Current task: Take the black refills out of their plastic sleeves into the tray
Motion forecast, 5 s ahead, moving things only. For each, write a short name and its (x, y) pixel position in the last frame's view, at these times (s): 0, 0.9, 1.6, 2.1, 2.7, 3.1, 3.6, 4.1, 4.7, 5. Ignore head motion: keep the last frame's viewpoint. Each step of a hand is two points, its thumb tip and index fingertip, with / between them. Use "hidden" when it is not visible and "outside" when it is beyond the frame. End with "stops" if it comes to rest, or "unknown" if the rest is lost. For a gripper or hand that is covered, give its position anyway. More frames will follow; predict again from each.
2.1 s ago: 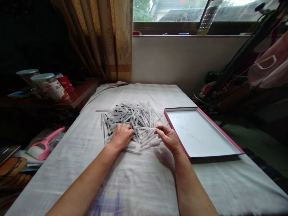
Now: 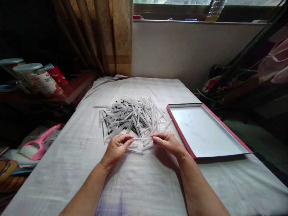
translucent pen with black end: (142, 139) (144, 137) (209, 136) (198, 143) stops
translucent pen with black refill: hidden hidden hidden hidden hidden (191, 128) (157, 126) (162, 126) (149, 138) (147, 140)
left hand: (133, 141)/(134, 138) (131, 134)/(129, 132) (134, 136)/(130, 131) (133, 136)/(130, 131) (131, 135)/(130, 131) (131, 135)/(130, 131) (132, 134)/(133, 133) (147, 130)/(146, 131) (133, 135)/(133, 134) (135, 137)/(134, 136)
right hand: (152, 139)/(149, 140) (152, 138)/(149, 137) (207, 139)/(203, 139) (190, 143)/(192, 138) (191, 145)/(190, 143) (191, 133)/(190, 135) (162, 133)/(159, 133) (166, 132)/(162, 131) (157, 141)/(153, 140) (155, 142)/(151, 142)

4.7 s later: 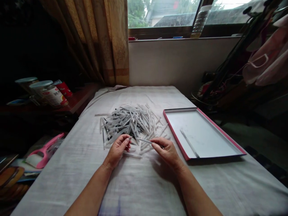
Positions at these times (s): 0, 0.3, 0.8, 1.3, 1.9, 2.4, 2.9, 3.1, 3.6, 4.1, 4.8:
translucent pen with black refill: (145, 141) (143, 143) (142, 147) (142, 150) (146, 141) (192, 130) (185, 139) (181, 139) hidden hidden hidden
translucent pen barrel: hidden hidden hidden hidden hidden hidden hidden hidden hidden (148, 149) (131, 148)
left hand: (130, 139)/(130, 139) (131, 140)/(132, 140) (136, 146)/(135, 145) (137, 148)/(137, 148) (127, 135)/(130, 135) (130, 139)/(131, 136) (129, 139)/(129, 136) (127, 137)/(126, 134) (120, 134)/(119, 131) (120, 134)/(120, 132) (130, 139)/(132, 141)
right hand: (152, 144)/(149, 143) (151, 145)/(147, 145) (147, 150)/(144, 149) (147, 152)/(142, 153) (150, 145)/(147, 145) (198, 136)/(196, 134) (189, 140)/(188, 140) (186, 140)/(183, 139) (180, 136)/(179, 135) (157, 146)/(154, 146) (137, 152)/(131, 150)

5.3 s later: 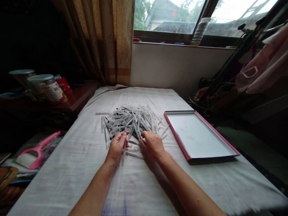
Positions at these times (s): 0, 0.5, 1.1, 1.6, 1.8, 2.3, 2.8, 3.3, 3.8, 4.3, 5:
translucent pen barrel: (125, 148) (127, 142) (139, 142) (140, 142) (133, 140) (121, 140) (108, 128) (94, 127) (97, 128) (100, 128) (102, 129)
thin black refill: hidden (141, 135) (155, 133) (150, 135) (141, 134) hidden hidden hidden hidden hidden hidden
left hand: (128, 133)/(129, 132) (134, 138)/(134, 134) (139, 144)/(141, 141) (139, 145)/(141, 141) (135, 140)/(136, 138) (128, 135)/(127, 133) (110, 127)/(110, 126) (94, 127)/(96, 127) (97, 127)/(99, 127) (102, 128)/(103, 128) (104, 128)/(105, 128)
right hand: (141, 139)/(141, 137) (146, 143)/(144, 140) (148, 135)/(151, 135) (145, 139)/(144, 139) (146, 138)/(141, 132) (152, 137)/(147, 137) (148, 138)/(145, 138) (114, 139)/(113, 140) (128, 137)/(127, 136) (138, 131)/(132, 130) (142, 126)/(139, 125)

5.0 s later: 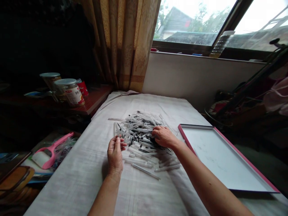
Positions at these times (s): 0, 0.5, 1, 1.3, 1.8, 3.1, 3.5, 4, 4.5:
translucent pen barrel: (117, 138) (119, 137) (120, 137) (120, 137) (123, 138) (142, 148) (154, 154) stops
small black end plug: hidden hidden hidden hidden hidden (153, 144) (162, 152) stops
left hand: (120, 138)/(120, 137) (121, 137)/(120, 137) (123, 137)/(121, 137) (123, 137)/(121, 137) (126, 138)/(123, 137) (144, 149)/(145, 146) (152, 158)/(155, 154) stops
right hand: (156, 138)/(152, 137) (132, 134)/(135, 129) (147, 147)/(144, 140) (156, 131)/(150, 125) (154, 147)/(151, 147) (153, 144)/(151, 143) (162, 152)/(160, 150) stops

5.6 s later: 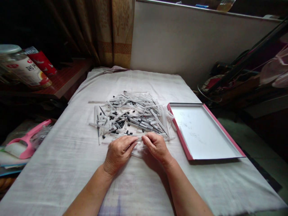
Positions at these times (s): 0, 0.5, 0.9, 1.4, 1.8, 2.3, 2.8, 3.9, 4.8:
translucent pen barrel: (138, 139) (138, 139) (139, 139) (138, 138) (138, 139) (138, 139) (138, 139) (139, 137) (155, 140)
left hand: (136, 143)/(139, 139) (135, 143)/(138, 139) (135, 143)/(138, 139) (136, 143)/(138, 139) (136, 143)/(139, 139) (136, 143)/(139, 139) (135, 142)/(138, 139) (136, 141)/(139, 138) (113, 130)/(116, 125)
right hand: (142, 136)/(146, 146) (143, 139)/(143, 143) (144, 139)/(144, 143) (144, 139)/(142, 139) (144, 139)/(142, 140) (144, 139)/(142, 141) (143, 138)/(143, 142) (144, 136)/(143, 142) (167, 135)/(163, 138)

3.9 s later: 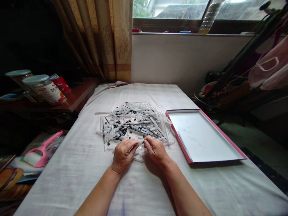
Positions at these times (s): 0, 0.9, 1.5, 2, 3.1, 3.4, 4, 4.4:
translucent pen barrel: (140, 142) (155, 144) (151, 138) (148, 139) (145, 145) (145, 145) (144, 141) (186, 130)
left hand: (138, 145)/(140, 143) (117, 136)/(120, 132) (129, 133)/(127, 132) (134, 134)/(131, 134) (139, 145)/(137, 144) (139, 143)/(136, 143) (138, 140)/(134, 133) (126, 137)/(126, 131)
right hand: (144, 141)/(144, 146) (164, 139)/(162, 142) (164, 140)/(162, 138) (163, 141)/(160, 138) (155, 147)/(151, 145) (154, 147)/(150, 145) (154, 144)/(150, 141) (194, 135)/(193, 133)

